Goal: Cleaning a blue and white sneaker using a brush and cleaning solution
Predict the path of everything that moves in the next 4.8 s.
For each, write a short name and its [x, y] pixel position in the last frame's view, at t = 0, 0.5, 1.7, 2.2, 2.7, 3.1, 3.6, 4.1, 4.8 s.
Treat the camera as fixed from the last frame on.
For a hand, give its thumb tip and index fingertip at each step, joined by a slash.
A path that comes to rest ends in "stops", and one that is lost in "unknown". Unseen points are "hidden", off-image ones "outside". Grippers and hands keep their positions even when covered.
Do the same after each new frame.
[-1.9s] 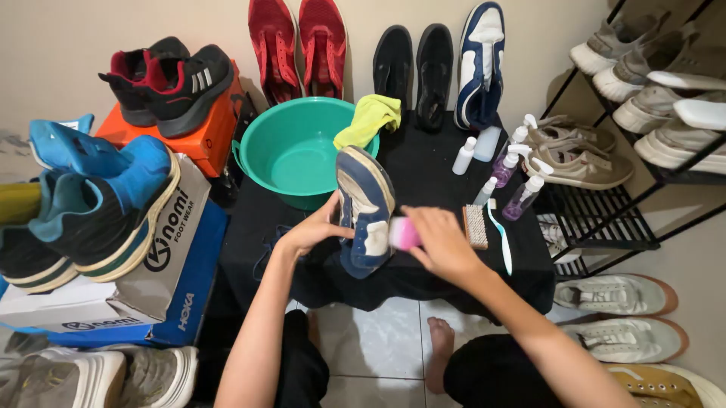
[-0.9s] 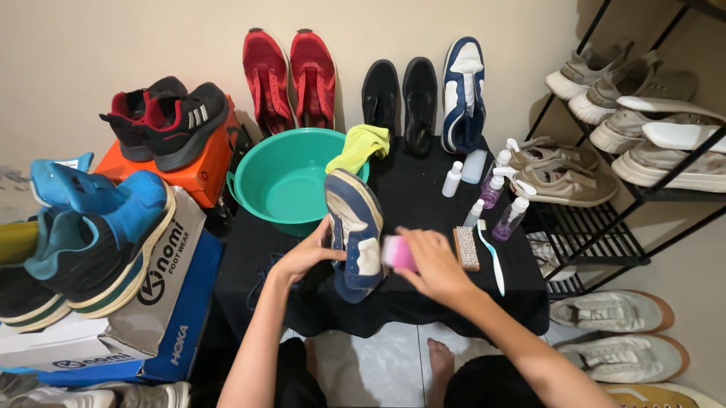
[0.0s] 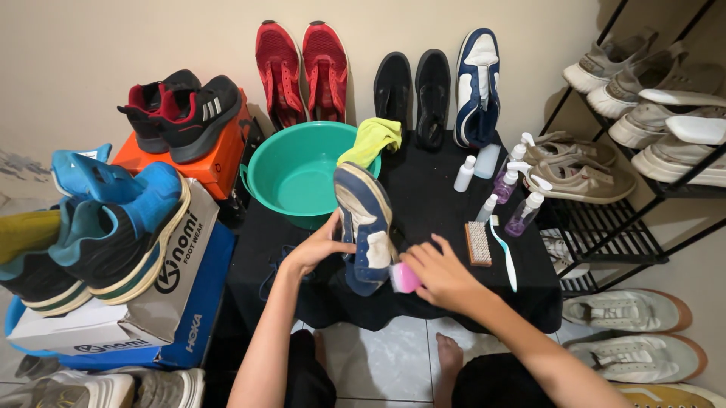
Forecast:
pink scrub brush: [405, 277] [398, 253] [399, 278] [407, 262] [406, 258] [412, 255] [410, 229] [411, 213] [405, 229]
left hand: [358, 253]/[346, 201] [360, 252]/[347, 201] [361, 251]/[346, 199] [362, 255]/[349, 198] [361, 252]/[347, 199] [366, 250]/[348, 199] [372, 246]/[346, 201] [382, 247]/[353, 198] [369, 250]/[349, 201]
right hand: [418, 290]/[402, 257] [399, 266]/[402, 226] [407, 289]/[397, 260] [400, 280]/[410, 243] [395, 272]/[409, 236] [406, 273]/[417, 237] [396, 246]/[417, 206] [403, 222]/[424, 180] [398, 249]/[407, 212]

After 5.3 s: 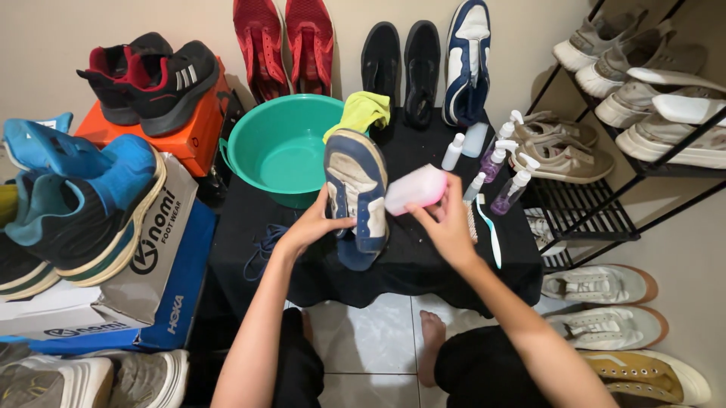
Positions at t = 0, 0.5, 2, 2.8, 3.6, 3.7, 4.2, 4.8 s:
blue and white sneaker: [356, 196] [356, 190] [358, 187] [357, 183] [376, 194] [370, 191] [378, 202] [397, 192]
pink scrub brush: [416, 190] [417, 196] [406, 234] [399, 227] [424, 197] [418, 219] [428, 194] [456, 181]
left hand: [367, 223]/[336, 176] [365, 218]/[336, 173] [377, 209]/[340, 170] [374, 207]/[333, 168] [384, 220]/[351, 169] [376, 219]/[346, 170] [378, 225]/[356, 170] [399, 217]/[366, 169]
right hand: [405, 207]/[434, 173] [411, 206]/[432, 178] [402, 253]/[413, 216] [392, 233]/[394, 206] [418, 206]/[433, 172] [410, 229]/[418, 192] [419, 210]/[443, 168] [435, 195]/[466, 161]

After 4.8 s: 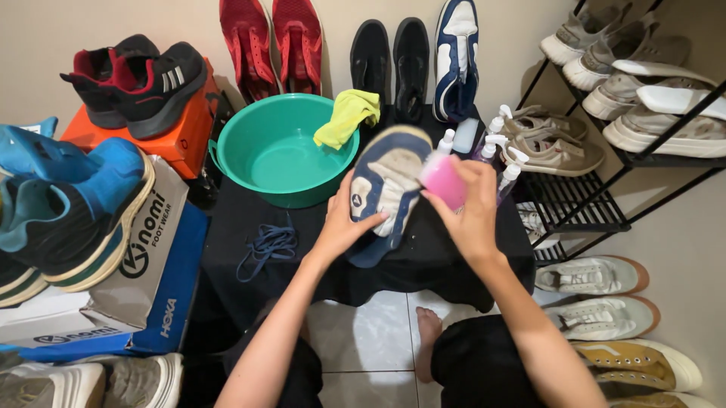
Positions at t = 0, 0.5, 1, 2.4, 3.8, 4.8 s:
pink scrub brush: [444, 180] [452, 174] [428, 186] [404, 199] [410, 193] [415, 197]
left hand: [388, 218]/[355, 170] [392, 223]/[361, 172] [393, 226]/[356, 175] [391, 224]/[348, 178] [393, 230]/[348, 181] [397, 233]/[350, 185]
right hand: [423, 195]/[452, 161] [437, 184]/[461, 157] [421, 199]/[428, 177] [398, 213]/[394, 192] [405, 204]/[408, 182] [383, 215]/[417, 185]

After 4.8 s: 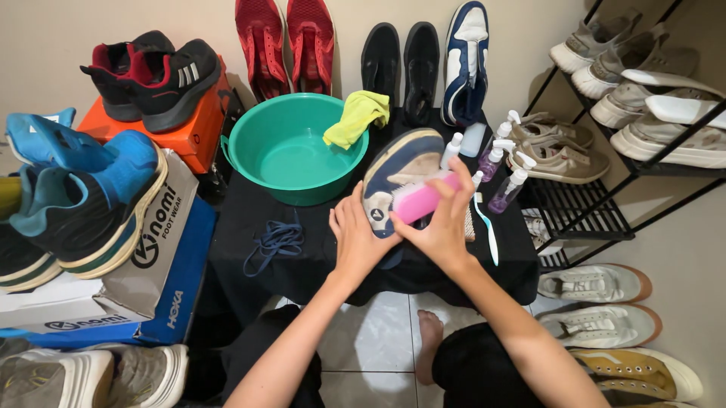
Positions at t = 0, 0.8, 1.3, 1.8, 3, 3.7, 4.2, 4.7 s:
blue and white sneaker: [397, 185] [404, 190] [382, 181] [381, 186] [396, 184] [390, 185] [392, 211] [409, 203]
pink scrub brush: [424, 196] [440, 175] [400, 190] [393, 184] [391, 208] [421, 188] [412, 181] [509, 161]
left hand: [404, 232]/[359, 182] [410, 237]/[368, 182] [389, 229]/[344, 180] [392, 232]/[343, 185] [406, 231]/[361, 194] [401, 230]/[353, 194] [411, 241]/[363, 201] [417, 235]/[368, 200]
right hand: [392, 213]/[427, 183] [397, 197]/[462, 151] [371, 218]/[419, 161] [372, 212]/[406, 154] [360, 237]/[391, 177] [381, 222]/[429, 171] [371, 205]/[415, 143] [456, 166]/[533, 127]

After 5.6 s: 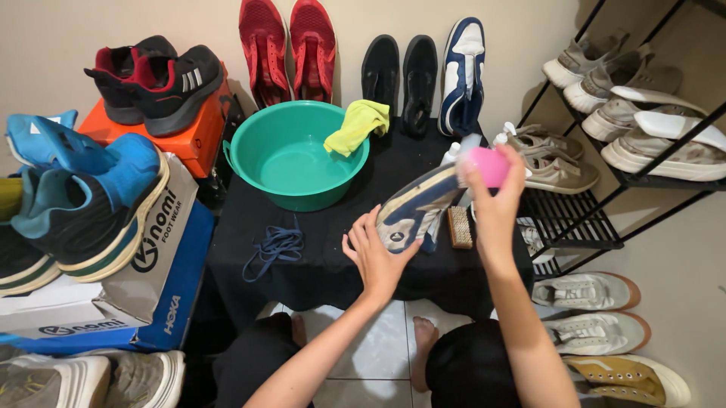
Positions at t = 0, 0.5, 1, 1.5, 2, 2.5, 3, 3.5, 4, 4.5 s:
blue and white sneaker: [415, 211] [417, 198] [403, 215] [402, 211] [421, 204] [389, 207] [367, 210] [354, 204] [348, 197] [335, 199]
pink scrub brush: [485, 167] [381, 212] [438, 183] [447, 198] [370, 208] [434, 168] [417, 176] [397, 184] [384, 181] [399, 199]
left hand: [422, 244]/[379, 205] [407, 243]/[371, 218] [416, 247]/[369, 212] [416, 245]/[368, 210] [410, 248]/[376, 216] [402, 238]/[354, 200] [382, 233]/[340, 194] [374, 228]/[333, 196] [369, 221]/[334, 190] [352, 221]/[320, 195]
right hand: [468, 162]/[500, 144] [350, 236]/[368, 188] [393, 197]/[452, 145] [409, 219]/[457, 175] [343, 232]/[347, 198] [408, 177]/[437, 142] [430, 161]/[422, 155] [397, 178]/[404, 165] [357, 207]/[384, 165] [385, 213]/[399, 182]

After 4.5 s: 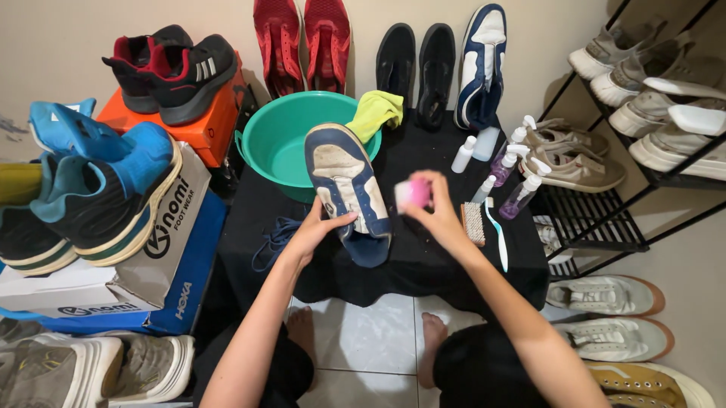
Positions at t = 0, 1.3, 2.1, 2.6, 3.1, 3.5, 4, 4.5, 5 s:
blue and white sneaker: [348, 192] [359, 195] [356, 191] [361, 184] [368, 183] [367, 181] [361, 175] [368, 175] [372, 176]
pink scrub brush: [413, 194] [404, 204] [413, 214] [407, 207] [426, 204] [431, 200] [399, 205] [432, 189] [426, 196]
left hand: [365, 215]/[334, 187] [374, 222]/[342, 188] [379, 219]/[334, 196] [380, 213]/[338, 192] [375, 218]/[345, 183] [367, 218]/[344, 184] [381, 205]/[345, 185] [377, 206]/[340, 188] [396, 216]/[345, 191]
right hand: [398, 207]/[414, 176] [386, 226]/[405, 187] [400, 234]/[407, 198] [391, 236]/[400, 190] [404, 223]/[420, 189] [409, 216]/[427, 183] [385, 213]/[383, 202] [405, 195]/[413, 182] [414, 197]/[407, 193]

